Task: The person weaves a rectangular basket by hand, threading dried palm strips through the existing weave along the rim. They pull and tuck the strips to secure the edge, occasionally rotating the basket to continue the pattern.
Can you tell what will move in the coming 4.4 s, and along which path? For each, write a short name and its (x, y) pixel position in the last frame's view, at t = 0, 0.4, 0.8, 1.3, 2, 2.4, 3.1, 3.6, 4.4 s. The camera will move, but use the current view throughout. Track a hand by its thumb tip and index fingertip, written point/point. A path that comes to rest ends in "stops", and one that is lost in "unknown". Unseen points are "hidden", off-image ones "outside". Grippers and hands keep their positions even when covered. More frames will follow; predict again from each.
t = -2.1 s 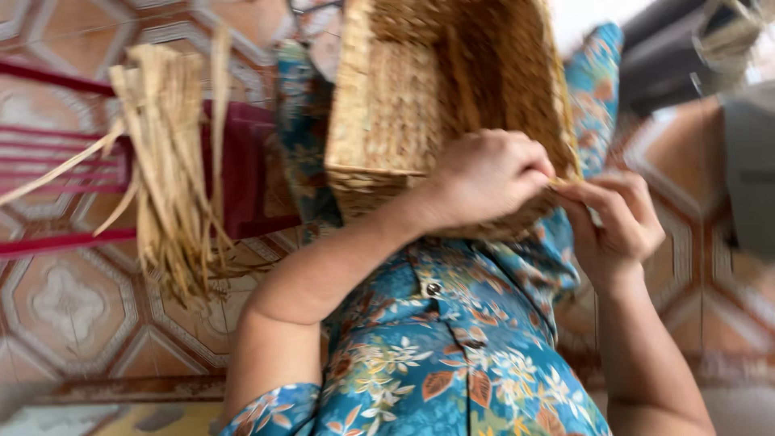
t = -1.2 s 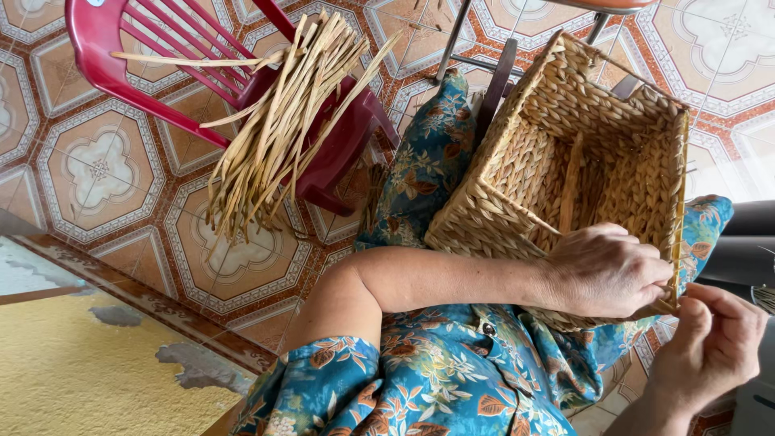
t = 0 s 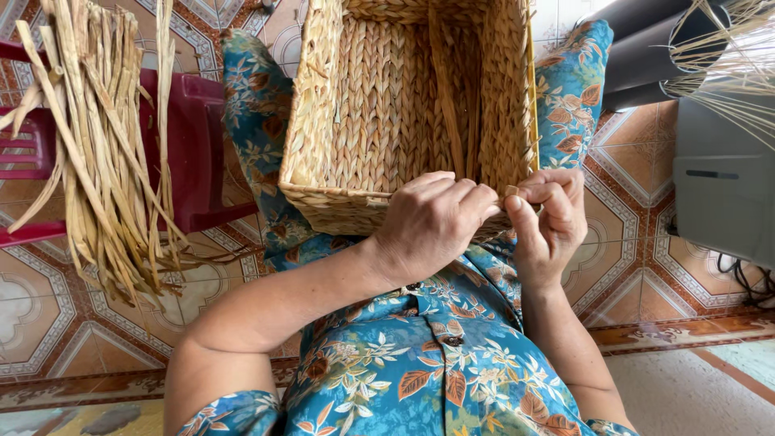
rectangular woven basket: (412, 103) (453, 223) (448, 287) (347, 381) (369, 356) (383, 315) (352, 330) (313, 429) (276, 428)
long dried palm strip: (446, 91) (446, 91) (461, 235) (392, 255) outside (449, 417) outside outside outside
left hand: (498, 209)/(482, 205) (468, 160)/(461, 159) (444, 224)/(453, 212) (359, 226)/(368, 220) (333, 418)/(342, 404) (438, 389)/(441, 369) (444, 378)/(450, 384) outside outside
right hand: (508, 194)/(517, 199) (533, 296)/(541, 301) (516, 362)/(523, 365) (434, 431)/(442, 435) (467, 390)/(471, 395) (519, 385)/(534, 348) outside outside outside

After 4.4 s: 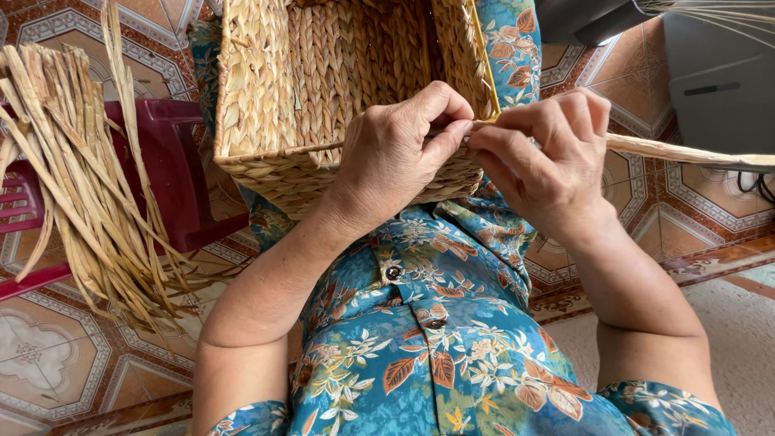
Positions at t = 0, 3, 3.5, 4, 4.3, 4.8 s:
rectangular woven basket: (354, 87) (390, 12) (392, 8) outside outside outside
long dried palm strip: (642, 147) outside outside outside outside (571, 189)
left hand: (470, 124)/(460, 117) (497, 66)/(484, 51) (497, 67)/(485, 28) (521, 28)/(504, 27) (494, 17)/(474, 20) (451, 17)/(425, 31)

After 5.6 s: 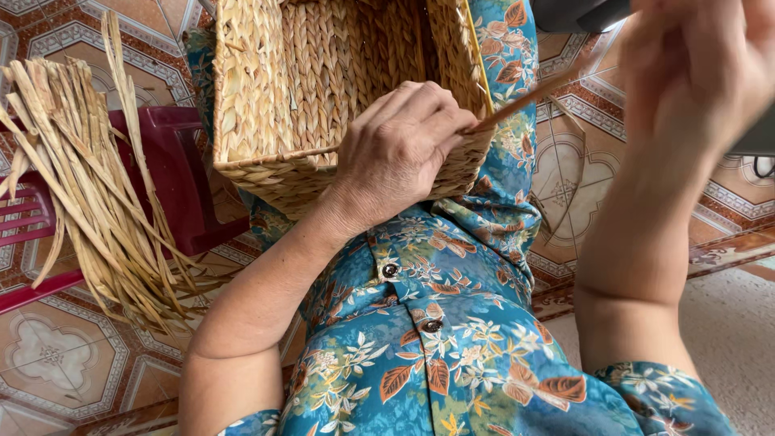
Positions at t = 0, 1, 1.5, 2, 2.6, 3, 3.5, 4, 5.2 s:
rectangular woven basket: (349, 87) (328, 54) (332, 36) (356, 18) (317, 3) outside outside outside outside
long dried palm strip: (593, 61) (522, 15) outside outside (540, 92) (598, 154) (602, 49) outside outside
left hand: (466, 139)/(464, 122) (448, 105)/(433, 89) (454, 89)/(437, 60) (501, 75)/(470, 52) (453, 31)/(427, 40) (429, 15)/(402, 25) (418, 30)/(426, 7) (408, 19)/(407, 2) outside

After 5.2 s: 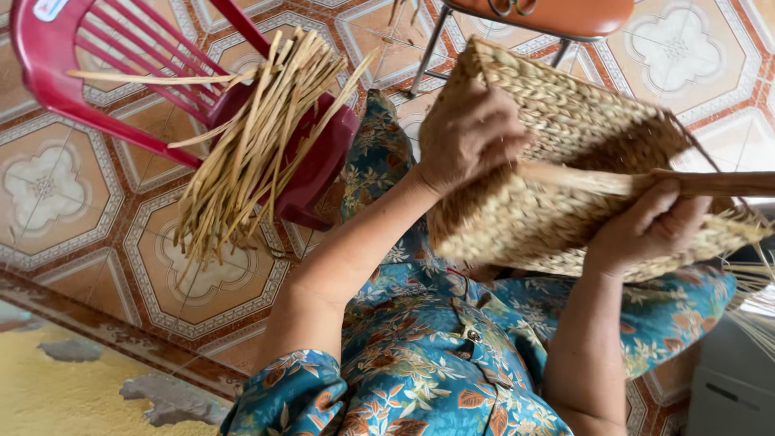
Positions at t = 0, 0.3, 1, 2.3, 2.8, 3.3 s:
rectangular woven basket: (581, 176) (569, 203) (566, 207) (606, 222) (610, 220) (612, 222)
long dried palm strip: (660, 184) (621, 182) (615, 185) (513, 168) (503, 167) (513, 168)
left hand: (530, 146)/(514, 138) (473, 181)/(477, 164) (454, 170)/(463, 157) (479, 201)/(481, 185) (487, 204)/(478, 179) (485, 186)/(480, 186)
right hand: (683, 182)/(663, 177) (602, 184)/(589, 189) (603, 184)/(603, 175) unknown

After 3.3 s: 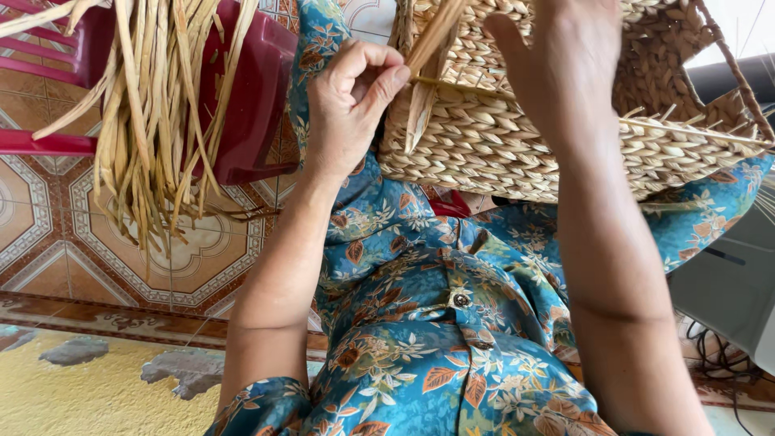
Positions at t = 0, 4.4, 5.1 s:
rectangular woven basket: (569, 91) (577, 58) (580, 51)
long dried palm strip: (438, 34) (445, 2) (484, 136)
left hand: (405, 70)/(400, 70) (425, 18)/(419, 34) (435, 19)/(419, 33)

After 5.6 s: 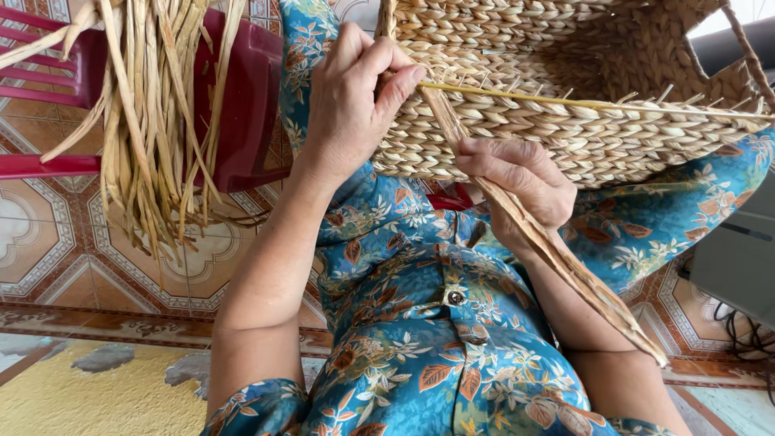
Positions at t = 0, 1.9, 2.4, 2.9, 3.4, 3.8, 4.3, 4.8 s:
rectangular woven basket: (563, 82) (567, 79) (565, 79) (567, 79) (561, 67) (561, 51) (542, 44) (552, 33)
long dried palm strip: (539, 236) (436, 27) (431, 31) (439, 34) (426, 148) (478, 162) (565, 130) (589, 44)
left hand: (424, 73)/(403, 74) (424, 78)/(415, 53) (428, 81)/(415, 49) (425, 64)/(409, 61) (425, 55)/(409, 55) (432, 48)/(416, 57) (447, 50)/(442, 41) (444, 39)/(445, 32)

